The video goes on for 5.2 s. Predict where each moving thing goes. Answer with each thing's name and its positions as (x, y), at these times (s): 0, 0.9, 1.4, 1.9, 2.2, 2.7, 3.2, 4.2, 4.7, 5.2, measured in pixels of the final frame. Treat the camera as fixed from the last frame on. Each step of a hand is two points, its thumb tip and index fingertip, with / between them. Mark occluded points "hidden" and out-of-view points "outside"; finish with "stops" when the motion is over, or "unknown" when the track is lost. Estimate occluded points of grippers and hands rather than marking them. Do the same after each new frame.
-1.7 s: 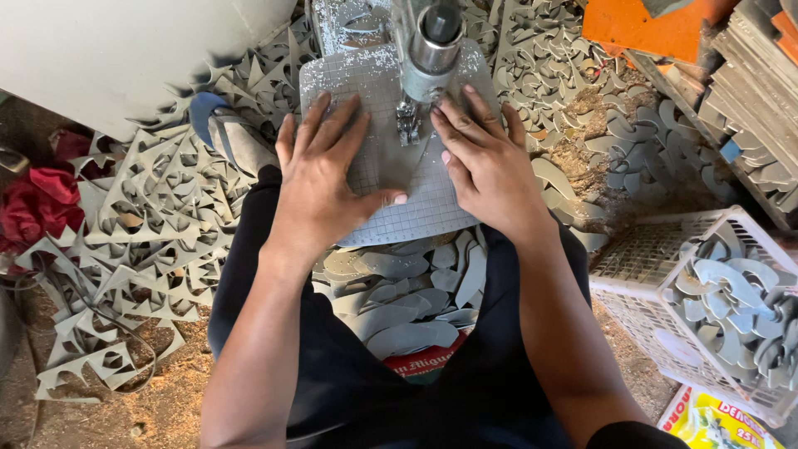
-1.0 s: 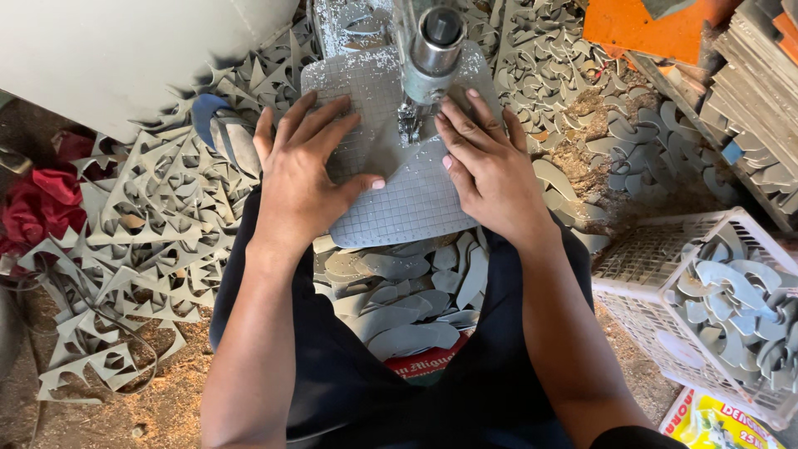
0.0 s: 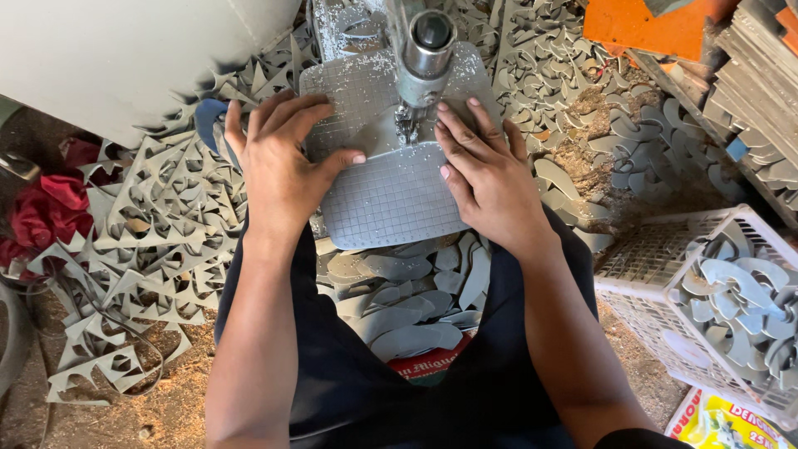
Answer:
curved grey sheet piece: (379, 133) (375, 116) (371, 95) (341, 118) (320, 132) (574, 148) (644, 173) hidden hidden hidden
curved grey sheet piece: hidden hidden hidden hidden hidden hidden hidden (392, 276) (467, 230) (480, 180)
left hand: (364, 166)/(331, 111) (360, 129)/(329, 86) (357, 111)/(375, 82) (354, 144)/(324, 124) (310, 186)/(302, 184) (409, 211)/(400, 183) (397, 161)/(378, 172) (393, 159)/(376, 181) (423, 207)/(421, 187) (394, 178)/(390, 166)
right hand: (447, 167)/(438, 130) (442, 173)/(435, 137) (430, 158)/(437, 119) (548, 74)/(590, 23) (475, 167)/(467, 154) (638, 166)/(634, 150) (425, 273)/(432, 269) (411, 303)/(411, 296) (498, 227)/(488, 213) (551, 248)/(525, 158)

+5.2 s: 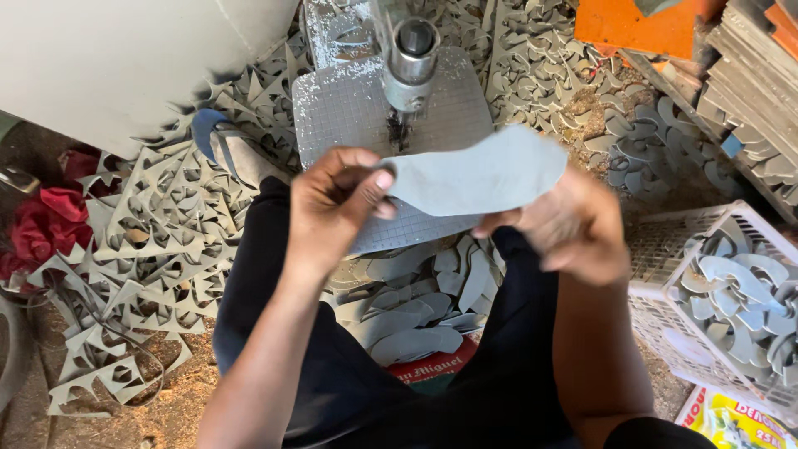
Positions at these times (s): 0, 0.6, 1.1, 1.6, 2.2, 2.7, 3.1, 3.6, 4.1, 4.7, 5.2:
curved grey sheet piece: (471, 177) (422, 193) (418, 185) (420, 181) (419, 178) (419, 178) (420, 175) (421, 174) (419, 174) (415, 171) (411, 170)
left hand: (386, 179)/(381, 167) (359, 177)/(349, 155) (395, 204)/(384, 172) (406, 206)/(382, 173) (405, 201)/(383, 170) (404, 199)/(381, 173) (405, 197)/(382, 170) (404, 195)/(381, 167) (394, 188)/(381, 157) (389, 178)/(382, 145) (384, 174)/(376, 137)
right hand: (544, 242)/(514, 152) (439, 227)/(440, 168) (445, 221)/(443, 173) (445, 217)/(443, 172) (444, 212)/(443, 170) (445, 209)/(441, 167) (446, 206)/(443, 163) (445, 201)/(443, 156) (437, 202)/(443, 159) (426, 202)/(441, 161) (418, 198)/(438, 160)

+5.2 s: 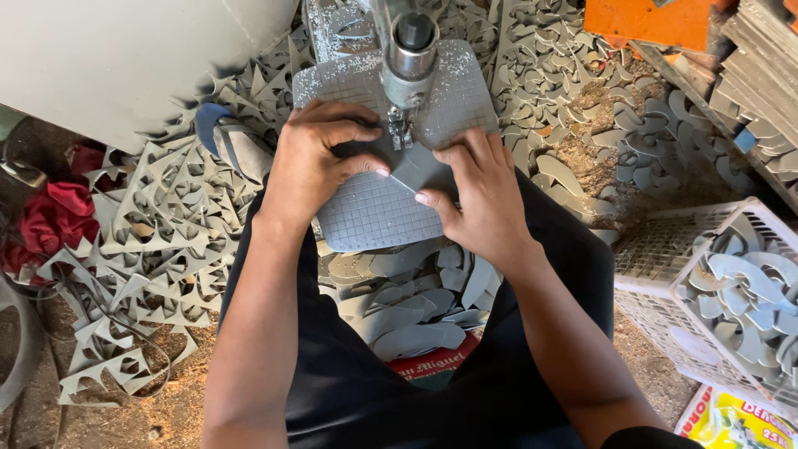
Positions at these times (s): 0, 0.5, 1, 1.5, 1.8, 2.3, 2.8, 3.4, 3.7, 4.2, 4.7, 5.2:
left hand: (386, 171)/(378, 133) (382, 162)/(374, 119) (385, 177)/(361, 125) (410, 193)/(364, 141) (421, 204)/(365, 141) (422, 198)/(364, 137) (423, 196)/(369, 145) (420, 192)/(365, 140) (420, 192)/(367, 135) (413, 193)/(368, 129) (400, 190)/(372, 120) (392, 190)/(378, 111)
right hand: (421, 195)/(441, 156) (414, 190)/(436, 153) (410, 192)/(438, 152) (441, 201)/(457, 168) (439, 199)/(456, 168) (437, 197)/(454, 168) (446, 196)/(459, 167) (442, 192)/(457, 161) (439, 195)/(456, 163) (429, 195)/(452, 169) (419, 195)/(444, 171) (406, 193)/(435, 178)

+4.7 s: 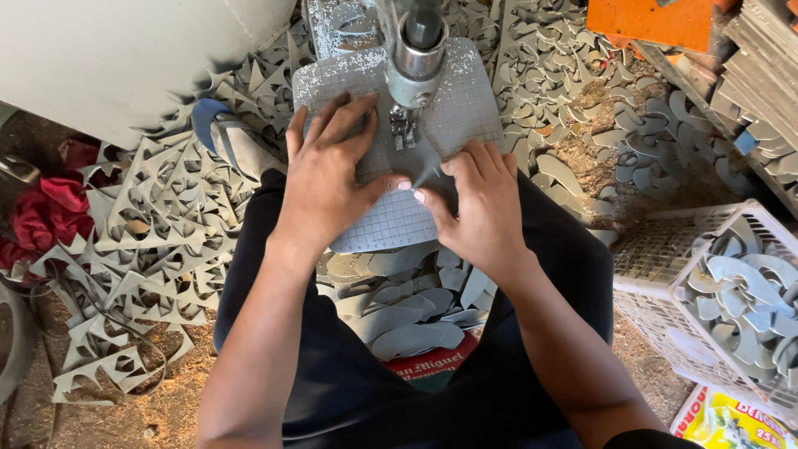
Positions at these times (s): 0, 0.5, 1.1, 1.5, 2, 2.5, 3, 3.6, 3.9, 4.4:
curved grey sheet piece: (409, 157) (406, 156) (404, 154) (403, 153) (407, 165) (398, 165) (386, 158) (378, 150) (375, 142) (369, 130)
left hand: (402, 190)/(374, 118) (394, 190)/(381, 110) (388, 181)/(388, 101) (382, 171)/(388, 112) (436, 218)/(376, 123) (419, 206)/(377, 130) (396, 199)/(363, 127) (382, 187)/(356, 124) (372, 173)/(346, 116) (368, 155)/(340, 108)
right hand: (421, 196)/(446, 171) (408, 193)/(437, 178) (399, 186)/(430, 172) (395, 177)/(425, 166) (451, 157)/(445, 112) (450, 156)/(434, 116) (446, 159)/(434, 121) (447, 162)/(435, 123) (449, 167)/(436, 131) (449, 166)/(436, 131)

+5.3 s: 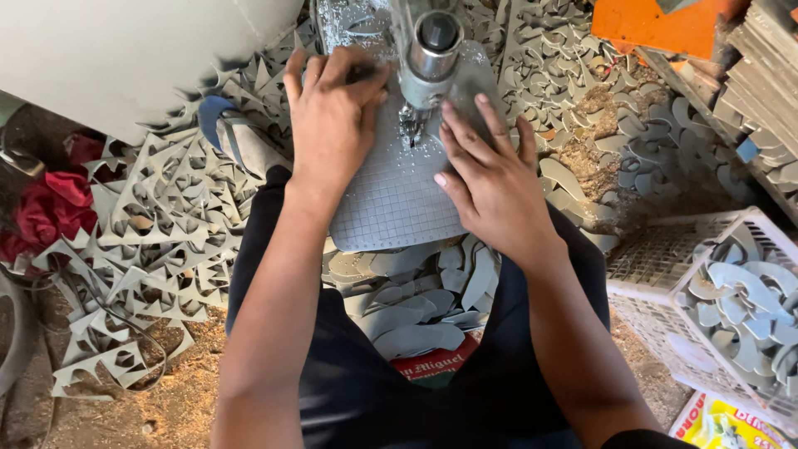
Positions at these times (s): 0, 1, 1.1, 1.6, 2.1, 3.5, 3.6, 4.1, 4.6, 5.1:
curved grey sheet piece: (384, 90) (318, 112) (320, 133) (493, 164) (662, 156) hidden hidden hidden hidden hidden
curved grey sheet piece: hidden hidden hidden hidden hidden (404, 305) (414, 331) (436, 204) (430, 202) (428, 185)
left hand: (380, 97)/(389, 73) (294, 168)/(292, 169) (288, 190)/(288, 189) (402, 220)/(397, 201) (398, 212)/(398, 198) (389, 209)/(391, 195) (393, 210)/(393, 195) (388, 205)/(387, 180) (403, 219)/(388, 174) (414, 216)/(390, 161)
right hand: (444, 177)/(447, 137) (558, 117)/(556, 119) (521, 154)/(514, 160) (578, 156)/(573, 140) (592, 179)/(584, 173) (436, 288)/(434, 288) (443, 296)/(461, 293) (496, 194)/(505, 186) (465, 231)/(466, 186) (458, 221)/(455, 173)

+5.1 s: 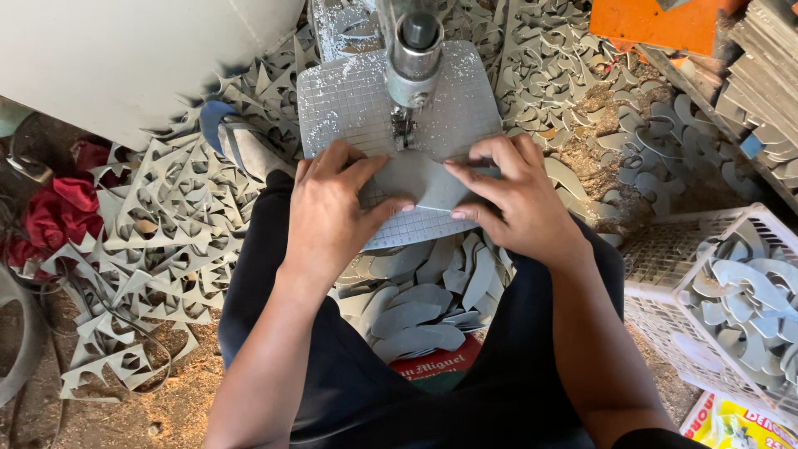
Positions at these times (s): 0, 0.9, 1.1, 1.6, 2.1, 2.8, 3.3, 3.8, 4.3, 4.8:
curved grey sheet piece: (423, 182) (422, 177) (420, 177) (419, 175) (418, 175) (418, 171) (415, 167) (415, 165) (413, 162) (412, 158)
left hand: (409, 212)/(385, 160) (407, 201)/(385, 154) (407, 201)/(387, 152) (406, 198)/(386, 149) (396, 193)/(386, 145) (393, 184)/(387, 134) (386, 175)/(385, 124) (384, 168)/(387, 116) (382, 161)/(386, 109) (380, 153)/(379, 98)
right hand: (453, 218)/(450, 171) (451, 210)/(449, 165) (452, 209)/(448, 164) (448, 208)/(447, 162) (442, 206)/(447, 163) (436, 200)/(450, 159) (428, 196)/(447, 160) (424, 194)/(442, 158) (420, 190)/(440, 156) (412, 186)/(438, 154)

